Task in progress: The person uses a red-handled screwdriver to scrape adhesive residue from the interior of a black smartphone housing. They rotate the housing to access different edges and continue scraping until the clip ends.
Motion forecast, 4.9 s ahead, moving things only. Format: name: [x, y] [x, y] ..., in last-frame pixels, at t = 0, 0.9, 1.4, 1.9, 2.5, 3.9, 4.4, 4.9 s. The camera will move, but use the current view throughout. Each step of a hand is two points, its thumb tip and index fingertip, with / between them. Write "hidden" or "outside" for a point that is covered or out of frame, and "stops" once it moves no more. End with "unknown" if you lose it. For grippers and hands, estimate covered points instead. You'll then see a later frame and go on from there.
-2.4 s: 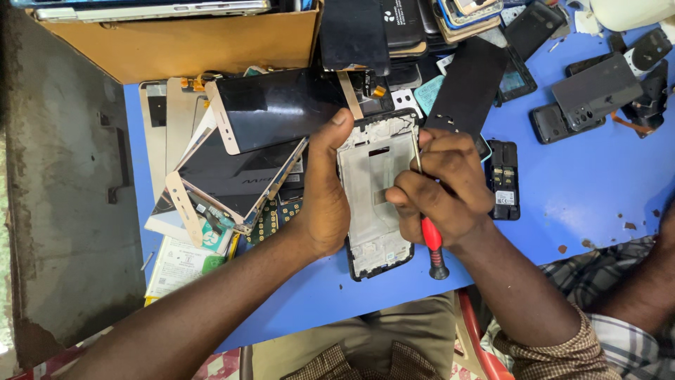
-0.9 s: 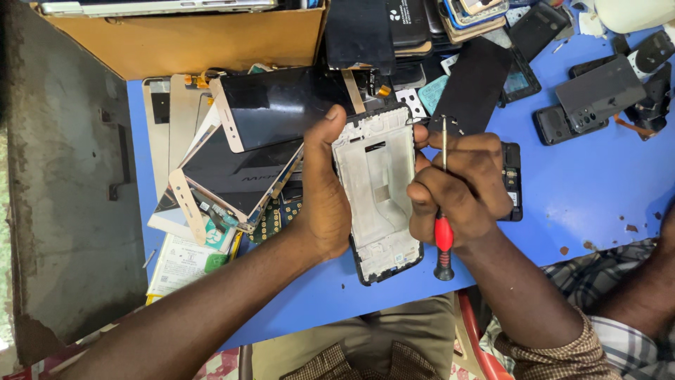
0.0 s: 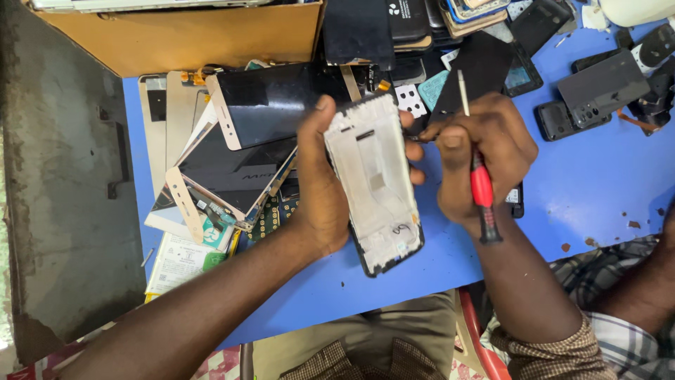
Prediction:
black smartphone housing with silver interior: [374, 185] [325, 127] [347, 146] [374, 181] [388, 196] [386, 202] stops
red-handled screwdriver: [478, 169] [435, 209] [476, 139] [479, 125] [544, 141] [477, 180] [481, 182] [486, 181]
black adhesive strand: [415, 137] [390, 233] [421, 127] hidden hidden hidden hidden hidden
left hand: [318, 100]/[409, 124] [287, 173]/[315, 69] [279, 97]/[373, 81] [314, 97]/[428, 122] [332, 102]/[443, 145] [350, 111]/[427, 156] [351, 113]/[430, 153] [365, 111]/[425, 161]
right hand: [435, 132]/[439, 128] [407, 249]/[396, 220] [425, 126]/[441, 125] [451, 97]/[451, 97] [511, 99]/[487, 84] [416, 167]/[435, 156] [419, 166]/[440, 156] [425, 169]/[441, 156]

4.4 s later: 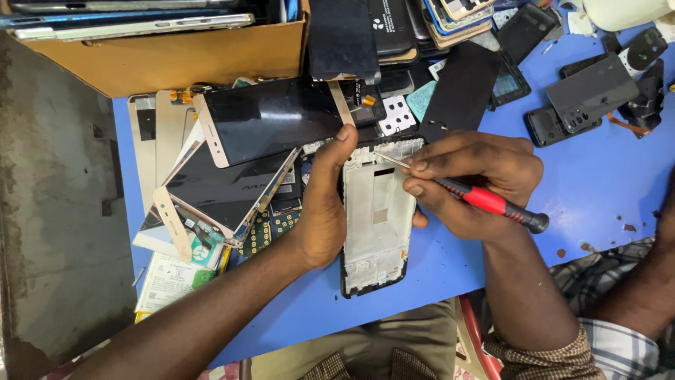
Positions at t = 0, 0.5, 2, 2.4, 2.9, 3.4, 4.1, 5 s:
red-handled screwdriver: [468, 193] [473, 192] [498, 190] [496, 177] [481, 184] [481, 178] [468, 202] [470, 193]
left hand: [337, 129]/[419, 164] [351, 127]/[415, 172] [364, 129]/[426, 178] [361, 130]/[430, 179] [347, 123]/[423, 165] [346, 124]/[428, 172] [354, 127]/[419, 161] [353, 129]/[426, 176]
right hand: [408, 178]/[427, 168] [414, 181]/[428, 168] [457, 184]/[447, 172] [456, 172]/[446, 165] [450, 176]/[452, 143] [505, 175]/[453, 159] [420, 204]/[430, 172] [424, 181]/[431, 164]

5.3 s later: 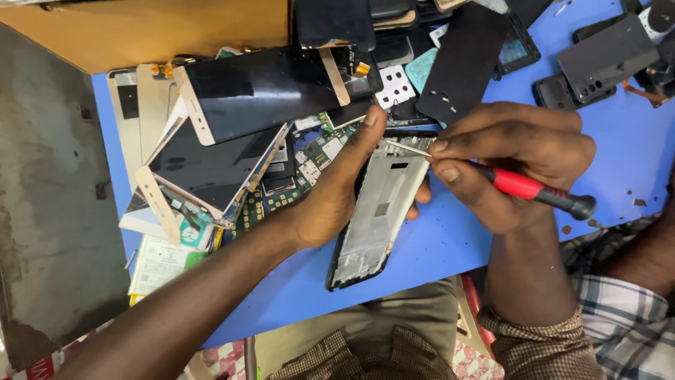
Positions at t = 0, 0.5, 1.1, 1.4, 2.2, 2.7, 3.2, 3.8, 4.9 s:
black smartphone housing with silver interior: [379, 208] [373, 201] [359, 178] [361, 183] [363, 185] [354, 180] [351, 172] [352, 166] [356, 162]
red-handled screwdriver: [494, 177] [518, 150] [455, 193] [444, 196] [439, 204] [429, 216] [423, 207] [419, 225] [465, 241]
left hand: [367, 106]/[426, 181] [353, 84]/[431, 134] [308, 63]/[400, 116] [317, 59]/[401, 120] [319, 60]/[406, 126] [311, 72]/[392, 116] [290, 59]/[379, 92] [304, 58]/[379, 99] [291, 64]/[373, 82]
right hand: [439, 160]/[450, 143] [484, 128]/[468, 119] [396, 205]/[404, 183] [384, 209]/[393, 187] [385, 233]/[387, 195] [367, 237]/[376, 211] [358, 211]/[372, 207] [346, 220]/[364, 211] [411, 214]/[410, 200]

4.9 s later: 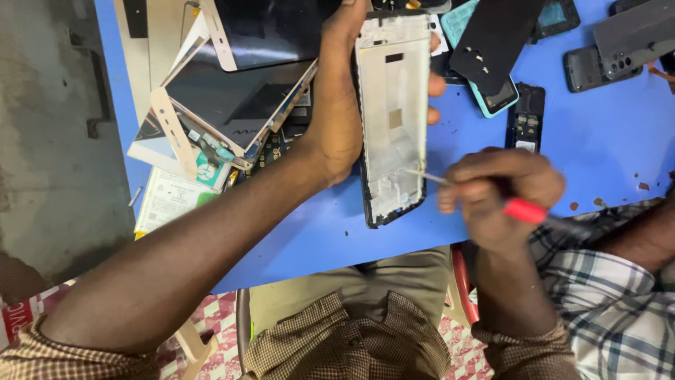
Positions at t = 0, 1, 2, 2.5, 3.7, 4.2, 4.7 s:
black smartphone housing with silver interior: [394, 118] [476, 41] [442, 140] [438, 127] [450, 129] [445, 135] [445, 143]
red-handled screwdriver: [506, 205] outside [594, 46] [607, 44] [626, 40] [607, 47] [586, 50]
left hand: outside/[420, 32] [337, 65]/[493, 39] [450, 60]/[500, 113] [460, 70]/[481, 72] [475, 101]/[490, 63] [457, 66]/[508, 98] [442, 83]/[497, 72]
right hand: [453, 173]/[447, 163] outside [527, 43]/[544, 27] [531, 33]/[559, 18] [556, 29]/[586, 2] [537, 40]/[563, 26] [523, 46]/[531, 32]

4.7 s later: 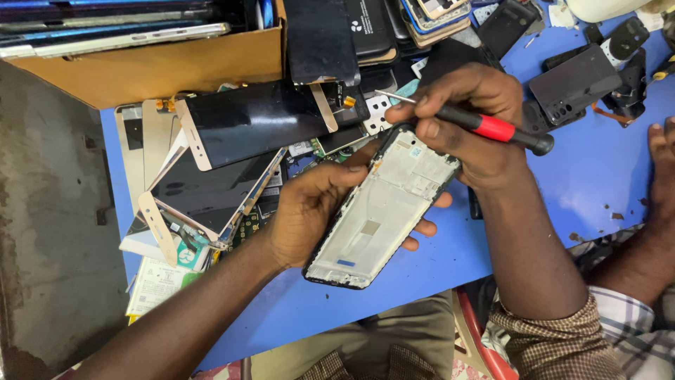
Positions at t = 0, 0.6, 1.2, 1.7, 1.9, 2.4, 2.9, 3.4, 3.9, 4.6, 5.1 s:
black smartphone housing with silver interior: [380, 208] [371, 207] [368, 201] [367, 199] [366, 197] [364, 194] [363, 199] [365, 200] [362, 198] stops
red-handled screwdriver: [475, 122] [549, 138] [517, 156] [509, 152] [510, 150] [495, 161] [497, 136] [503, 126] [502, 123] [517, 150] [515, 154]
left hand: [358, 166]/[416, 142] [353, 166]/[413, 160] [347, 154]/[407, 153] [341, 149]/[403, 153] [337, 147]/[402, 150] [345, 148]/[395, 142] [345, 142]/[390, 146] [352, 134]/[393, 146] [352, 133]/[391, 151] [332, 144]/[399, 139] [314, 135]/[398, 144]
right hand: [425, 125]/[431, 112] [502, 140]/[488, 111] [473, 153]/[456, 140] [465, 143]/[451, 133] [466, 141]/[451, 133] [436, 145]/[434, 134] [445, 125]/[435, 133] [452, 119]/[440, 125] [453, 116]/[442, 120] [464, 133]/[455, 123] [454, 139]/[454, 132]

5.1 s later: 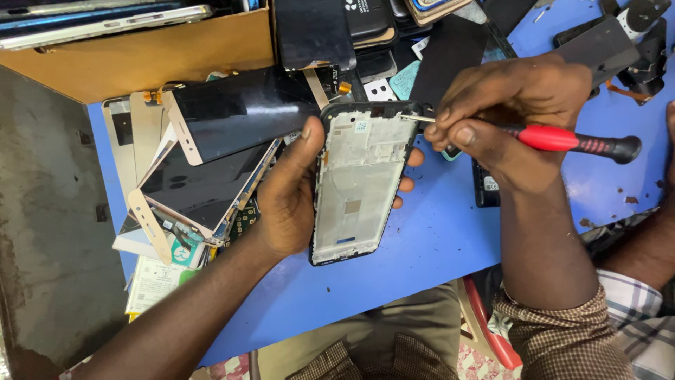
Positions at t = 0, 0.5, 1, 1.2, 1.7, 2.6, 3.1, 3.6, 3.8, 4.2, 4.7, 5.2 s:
black smartphone housing with silver interior: [362, 183] [362, 183] [360, 185] [359, 189] [363, 186] [327, 155] [280, 137] [313, 109] [351, 81] [370, 79] [360, 77] [328, 62]
red-handled screwdriver: [525, 135] [533, 125] [519, 131] [525, 133] [553, 111] [486, 157] [431, 174] [461, 167] [501, 122] [527, 90] [511, 71] [493, 66]
left hand: [305, 120]/[397, 128] [310, 120]/[398, 128] [305, 112]/[399, 134] [310, 120]/[398, 137] [324, 125]/[399, 138] [259, 93]/[357, 90] [188, 88]/[276, 55] [254, 104]/[234, 34] [314, 99]/[247, 40] [321, 110]/[303, 78] [318, 108]/[326, 82] [317, 101]/[306, 69]
right hand: [458, 121]/[458, 113] [470, 114]/[466, 106] [451, 113]/[453, 111] [450, 116]/[452, 113] [488, 115]/[480, 100] [418, 163]/[416, 145] [382, 200]/[374, 180] [397, 203]/[406, 166] [453, 160]/[451, 122] [526, 111]/[476, 71] [569, 5]/[475, 65] [445, 73]/[438, 60]

